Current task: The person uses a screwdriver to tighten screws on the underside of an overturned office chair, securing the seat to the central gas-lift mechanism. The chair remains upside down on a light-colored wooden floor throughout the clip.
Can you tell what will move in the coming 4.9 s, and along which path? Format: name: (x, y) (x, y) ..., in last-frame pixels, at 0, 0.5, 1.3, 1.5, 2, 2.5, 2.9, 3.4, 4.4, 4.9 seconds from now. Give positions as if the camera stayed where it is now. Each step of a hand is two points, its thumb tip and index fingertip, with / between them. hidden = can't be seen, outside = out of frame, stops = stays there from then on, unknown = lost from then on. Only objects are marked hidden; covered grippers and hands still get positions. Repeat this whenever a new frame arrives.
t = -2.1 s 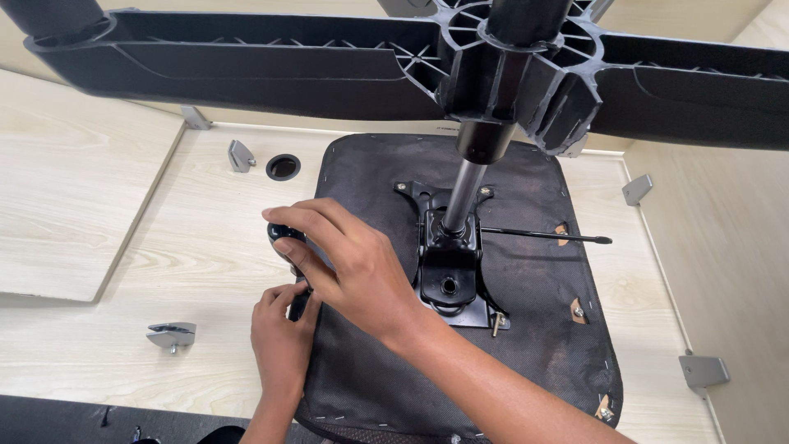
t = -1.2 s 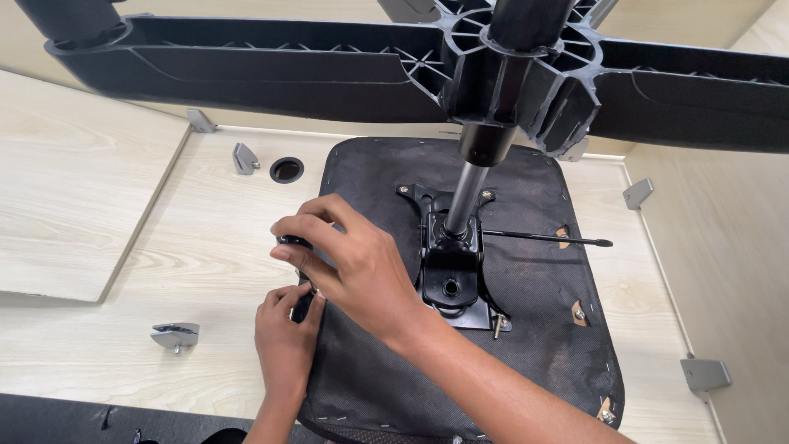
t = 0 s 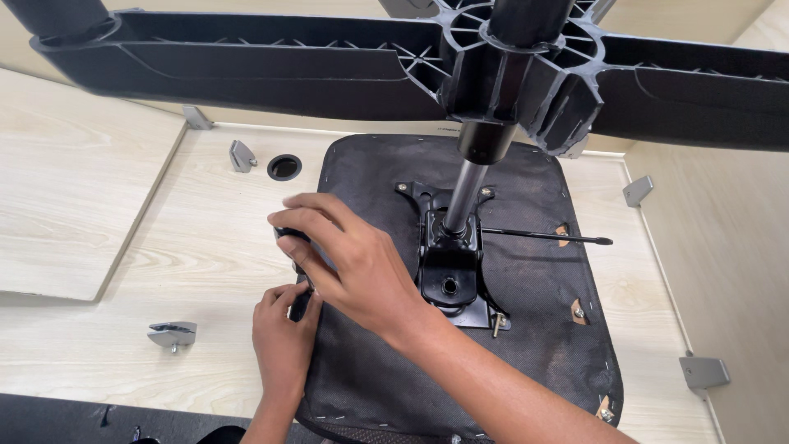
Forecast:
right hand: (282, 247)/(277, 223) (285, 250)/(277, 223) (274, 255)/(273, 224) (280, 236)/(276, 218) (270, 256)/(262, 227) (274, 252)/(267, 219) (272, 255)/(270, 225) (284, 241)/(267, 217) (302, 245)/(276, 220) (278, 246)/(288, 220)

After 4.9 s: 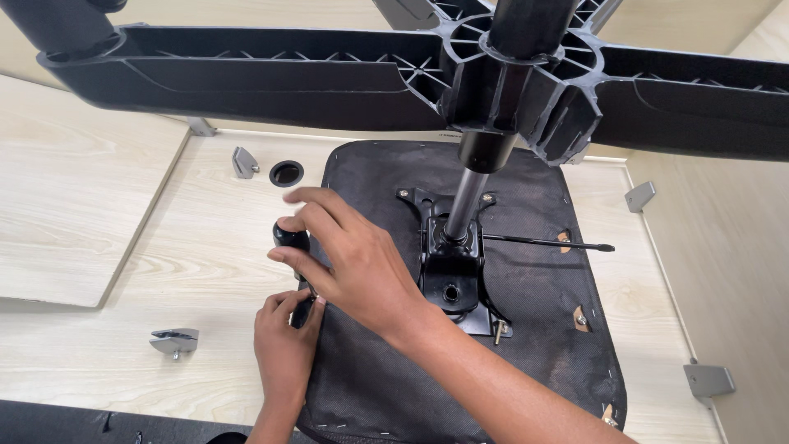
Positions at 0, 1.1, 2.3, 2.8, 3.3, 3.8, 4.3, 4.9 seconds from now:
right hand: (279, 253)/(289, 227) (271, 270)/(266, 231) (285, 266)/(263, 234) (274, 257)/(274, 225) (280, 244)/(287, 222) (289, 260)/(268, 231) (294, 265)/(266, 224) (285, 255)/(276, 226)

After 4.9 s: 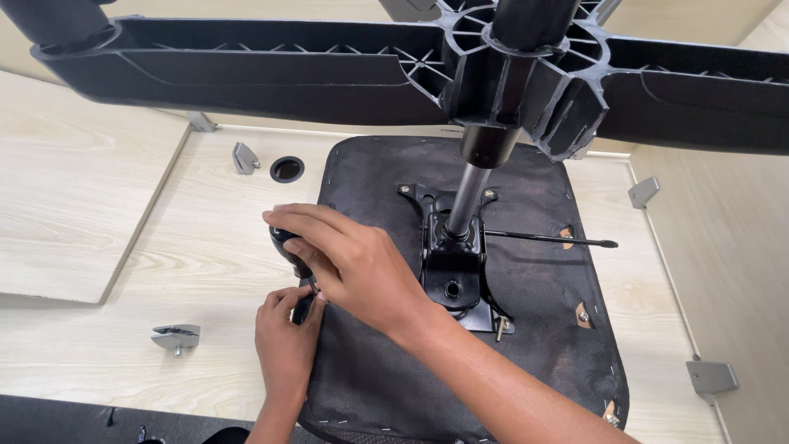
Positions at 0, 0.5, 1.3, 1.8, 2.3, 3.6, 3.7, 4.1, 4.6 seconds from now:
right hand: (286, 253)/(277, 224) (277, 262)/(276, 231) (275, 269)/(263, 232) (280, 263)/(276, 236) (280, 260)/(267, 228) (276, 256)/(283, 230) (275, 255)/(275, 222) (292, 257)/(266, 222) (275, 254)/(272, 226)

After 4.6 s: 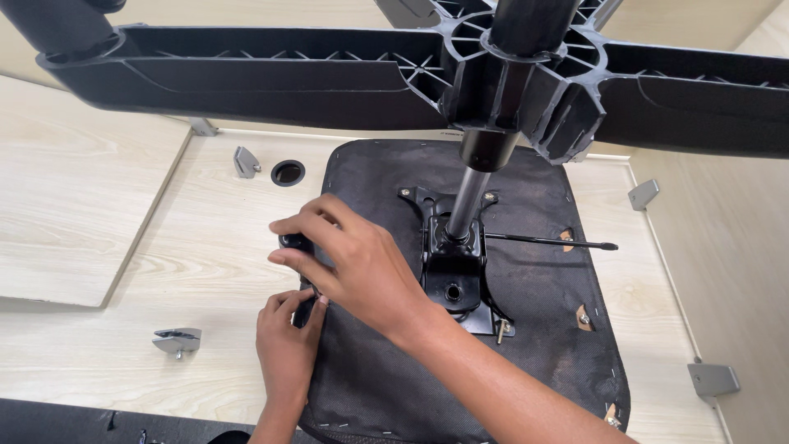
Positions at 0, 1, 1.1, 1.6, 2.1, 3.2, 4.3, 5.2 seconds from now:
right hand: (275, 256)/(272, 228) (291, 256)/(280, 221) (285, 254)/(289, 219) (277, 263)/(282, 218) (278, 257)/(285, 229) (281, 262)/(261, 220) (286, 268)/(260, 233) (261, 279)/(263, 237)

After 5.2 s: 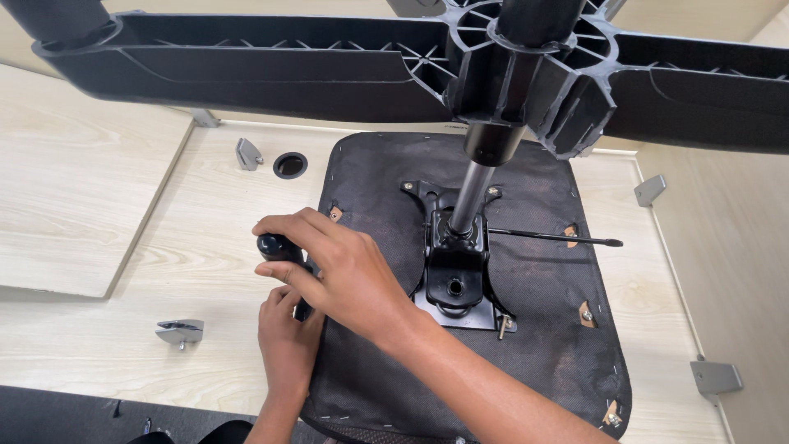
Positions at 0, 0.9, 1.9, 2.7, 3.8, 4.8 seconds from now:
black-handled screwdriver: (290, 258) (368, 214) (381, 209) (409, 213) (385, 177) (340, 162)
metal screw: (503, 327) (503, 327) hidden hidden (328, 211) (325, 206)
left hand: (326, 306)/(310, 289) (332, 295)/(317, 284) (492, 343)/(491, 338) (367, 293)/(362, 281) (336, 213)/(328, 216) (335, 210)/(326, 211)
right hand: (259, 273)/(262, 232) (352, 191)/(358, 156) (359, 194)/(349, 178) (412, 153)/(419, 133) (394, 149)/(412, 132) (338, 130)/(351, 146)

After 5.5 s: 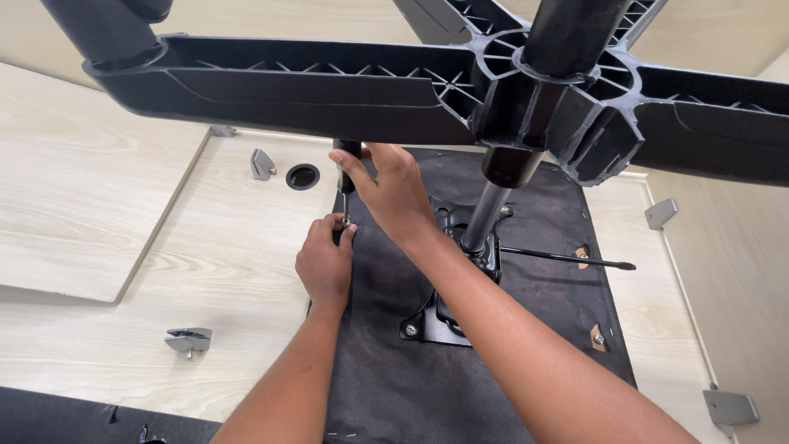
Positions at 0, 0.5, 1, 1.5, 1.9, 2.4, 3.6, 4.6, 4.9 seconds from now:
left hand: (353, 226)/(344, 222) (349, 227)/(341, 218) (351, 223)/(341, 219) (350, 220)/(343, 218) (350, 221)/(342, 217) (349, 221)/(342, 218) (350, 226)/(341, 228) (354, 228)/(340, 225) (365, 226)/(328, 210)
right hand: (331, 154)/(345, 158) (324, 157)/(342, 166) (315, 153)/(333, 154) (331, 141)/(334, 168) (335, 150)/(346, 165) (322, 155)/(339, 170) (326, 152)/(335, 158) (324, 153)/(347, 174) (333, 147)/(342, 165)

